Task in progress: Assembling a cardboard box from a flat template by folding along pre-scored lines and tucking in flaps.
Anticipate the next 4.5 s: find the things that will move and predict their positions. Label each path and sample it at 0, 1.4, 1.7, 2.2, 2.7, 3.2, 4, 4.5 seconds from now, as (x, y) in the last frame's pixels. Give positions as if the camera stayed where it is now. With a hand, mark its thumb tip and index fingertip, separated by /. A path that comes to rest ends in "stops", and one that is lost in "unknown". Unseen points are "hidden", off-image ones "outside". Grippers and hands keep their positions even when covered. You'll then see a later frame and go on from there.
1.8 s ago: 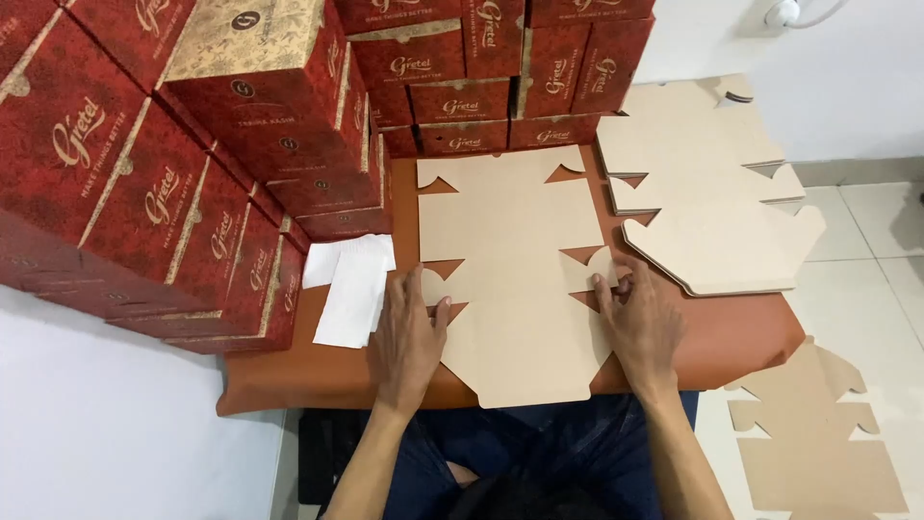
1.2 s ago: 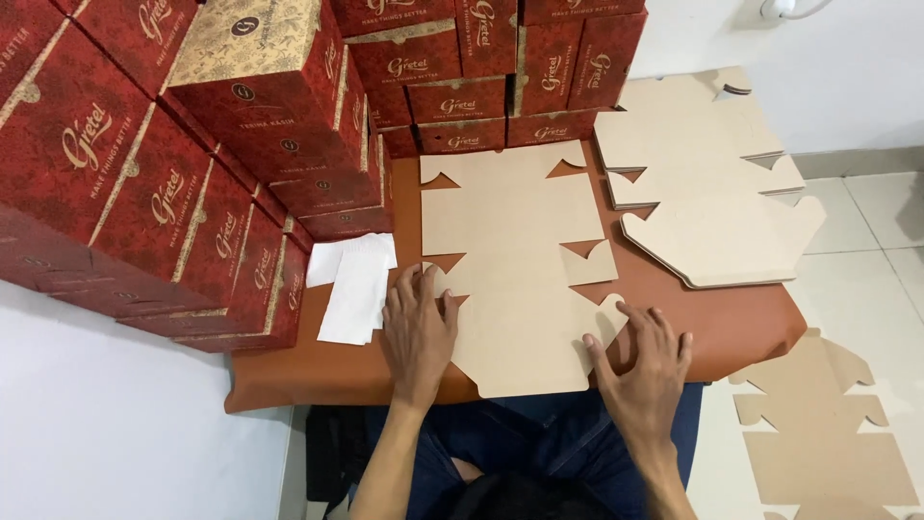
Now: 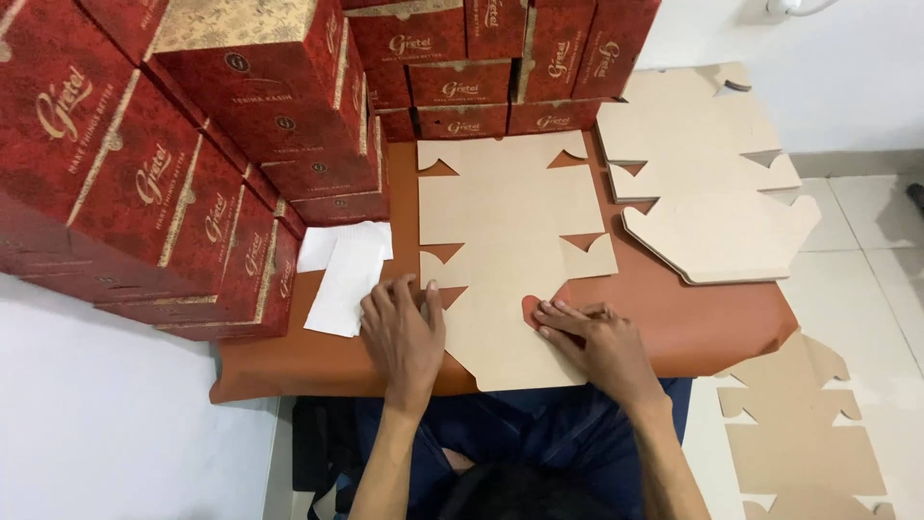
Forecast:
left hand: (432, 288)/(416, 279) (516, 351)/(499, 302) (466, 335)/(444, 286) (523, 393)/(495, 330) (511, 349)/(493, 332) (495, 337)/(495, 338) (490, 337)/(490, 331) (460, 302)/(438, 276)
right hand: (543, 330)/(542, 321) (539, 342)/(545, 301) (597, 326)/(615, 279) (540, 403)/(543, 339) (536, 353)/(549, 345) (578, 308)/(573, 309) (532, 302)/(534, 252) (524, 301)/(527, 264)

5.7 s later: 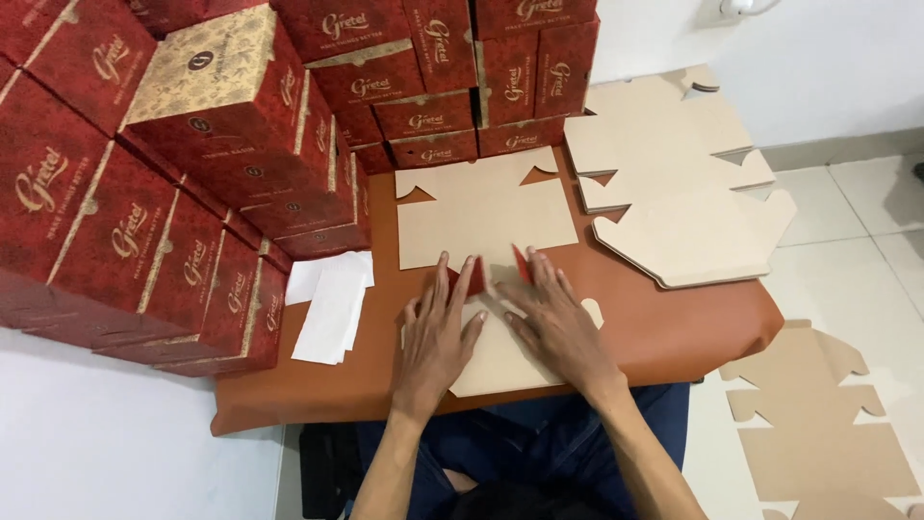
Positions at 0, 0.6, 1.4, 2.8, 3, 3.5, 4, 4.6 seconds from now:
die-cut cardboard box template, red printed outside: (492, 266) (487, 271) (487, 319) (476, 253) stops
left hand: (483, 314)/(471, 254) (433, 318)/(422, 299) (389, 394)/(440, 376) (440, 256)/(422, 218) (470, 274)/(455, 233) (477, 275)/(457, 234) (459, 282)/(429, 210) (450, 263)/(410, 165)
right hand: (503, 314)/(491, 289) (549, 312)/(564, 279) (594, 382)/(547, 380) (476, 268)/(493, 220) (483, 278)/(494, 223) (479, 276)/(493, 227) (502, 254)/(498, 216) (525, 237)/(527, 164)

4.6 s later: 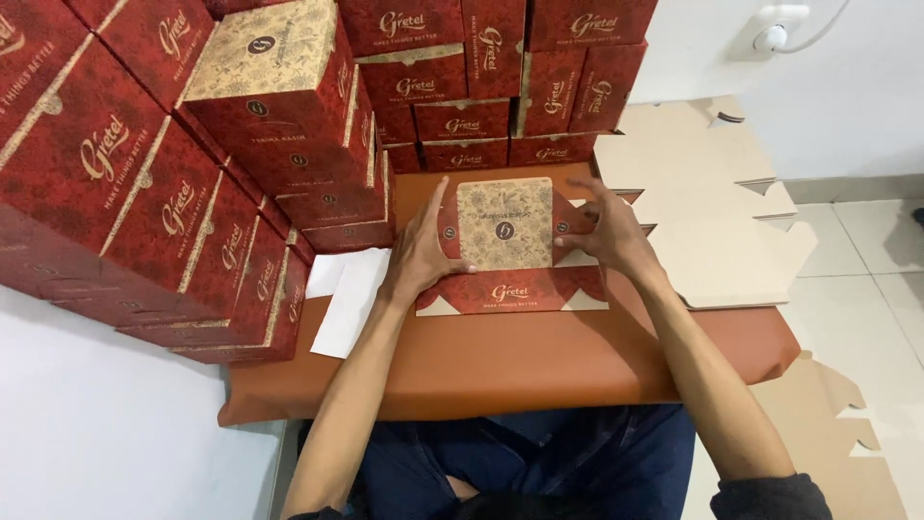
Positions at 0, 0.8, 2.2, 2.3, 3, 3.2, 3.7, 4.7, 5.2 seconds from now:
die-cut cardboard box template, red printed outside: (507, 257) (512, 252) (510, 258) (510, 255) (506, 258) (502, 259) (497, 267) (507, 280) (515, 268)
left hand: (481, 271)/(451, 170) (453, 251)/(470, 270) (518, 313)/(524, 267) (515, 313)/(525, 266) (502, 305)/(516, 276) (495, 290)/(492, 285) (490, 295)/(474, 270) (475, 286)/(491, 268) (474, 238)/(482, 229)
right hand: (556, 251)/(564, 180) (581, 225)/(532, 257) (532, 263)/(536, 263) (533, 252)/(535, 252) (521, 252)/(522, 239) (528, 252)/(537, 253) (519, 263)/(518, 252) (543, 319)/(541, 293) (539, 359)/(541, 337)

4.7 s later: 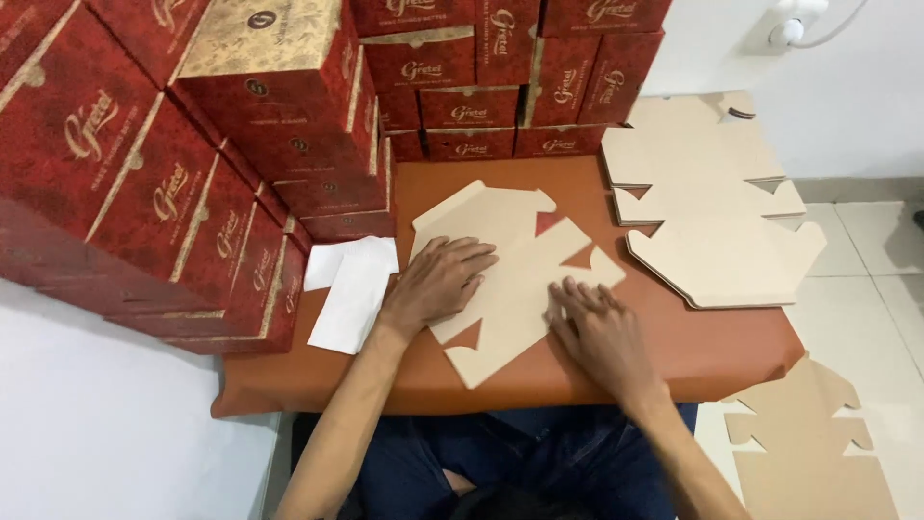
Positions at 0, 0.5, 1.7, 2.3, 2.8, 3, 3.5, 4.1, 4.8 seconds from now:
die-cut cardboard box template, red printed outside: (513, 274) (522, 263) (516, 257) stops
left hand: (480, 280)/(496, 262) (480, 231)/(489, 222) (510, 335)/(488, 284) (503, 331)/(484, 289) (455, 350)/(424, 323) (478, 360)/(434, 316) (533, 375)/(511, 328) (511, 357)/(491, 305) (458, 348)/(460, 321)
right hand: (549, 315)/(547, 289) (546, 356)/(548, 333) (588, 342)/(630, 301) (541, 354)/(538, 325) (541, 346)/(541, 327) (542, 347)/(541, 328) (541, 347)/(541, 328) (523, 369)/(547, 304) (590, 336)/(587, 305)

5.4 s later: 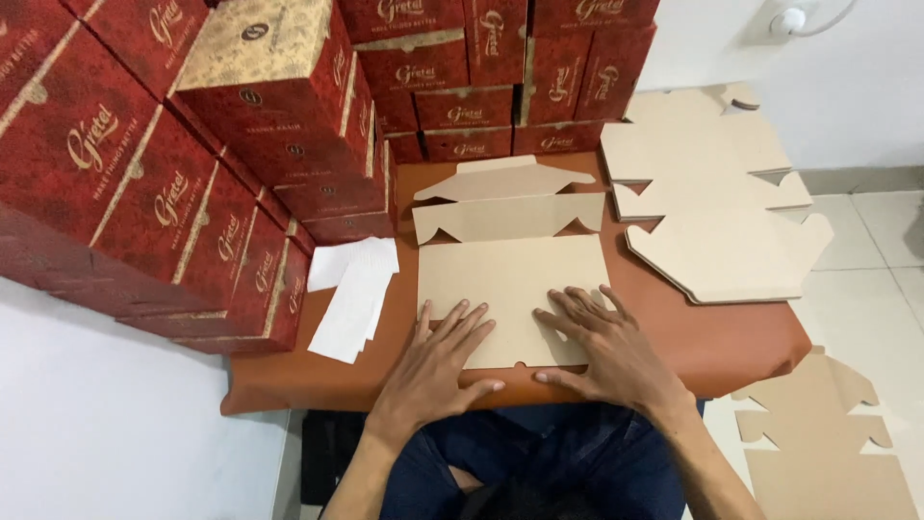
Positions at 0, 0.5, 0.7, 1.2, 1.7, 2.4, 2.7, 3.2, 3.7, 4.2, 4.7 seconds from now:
die-cut cardboard box template, red printed outside: (511, 263) (508, 251) (511, 243) (508, 244) (506, 244) (508, 267) stops
left hand: (501, 389)/(496, 324) (492, 308)/(482, 298) (486, 280)/(485, 259) (506, 313)/(504, 264) (505, 318)/(507, 267) (507, 355)/(507, 322) (507, 348)/(510, 310) (505, 349)/(509, 311) (503, 347)/(512, 315) (503, 347)/(509, 316) (446, 263)/(446, 240)
right hand: (529, 378)/(535, 316) (538, 297)/(551, 289) (535, 281)/(538, 248) (509, 305)/(518, 263) (508, 305)/(517, 265) (531, 376)/(528, 358) (588, 273)/(579, 245) (595, 250)/(576, 225) (564, 229)/(591, 198) (505, 314)/(515, 266) (501, 317)/(514, 273)

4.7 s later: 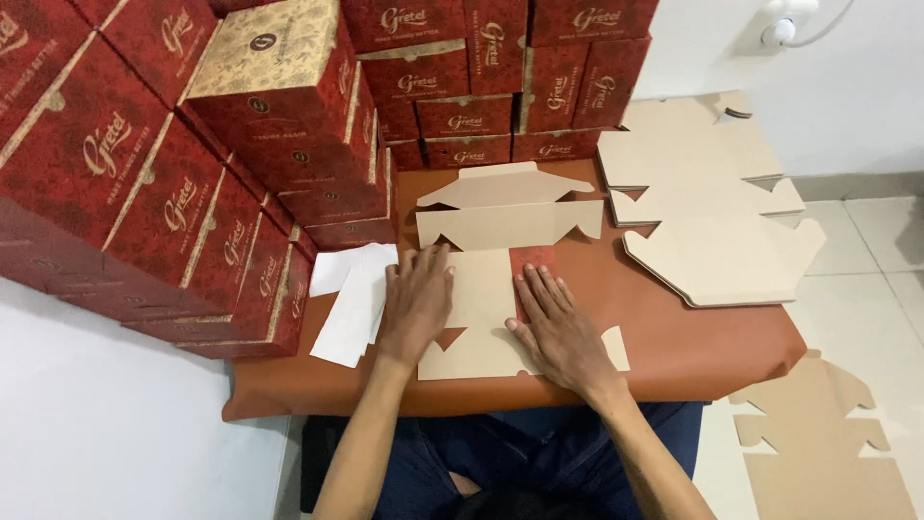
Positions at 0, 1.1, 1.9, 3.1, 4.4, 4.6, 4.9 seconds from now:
die-cut cardboard box template, red printed outside: (510, 269) (512, 268) (511, 269) (510, 270) (500, 279) (497, 280) (503, 290)
left hand: (448, 269)/(448, 246) (442, 243)/(443, 260) (422, 235)/(429, 260) (513, 326)/(500, 285) (456, 328)/(450, 311) (453, 332)/(445, 318) (434, 313)/(425, 287)
right hand: (503, 322)/(515, 279) (503, 321)/(517, 279) (500, 324)/(516, 279) (512, 321)/(515, 281) (576, 178)/(579, 172) (582, 181)/(576, 169) (612, 198)/(603, 191)

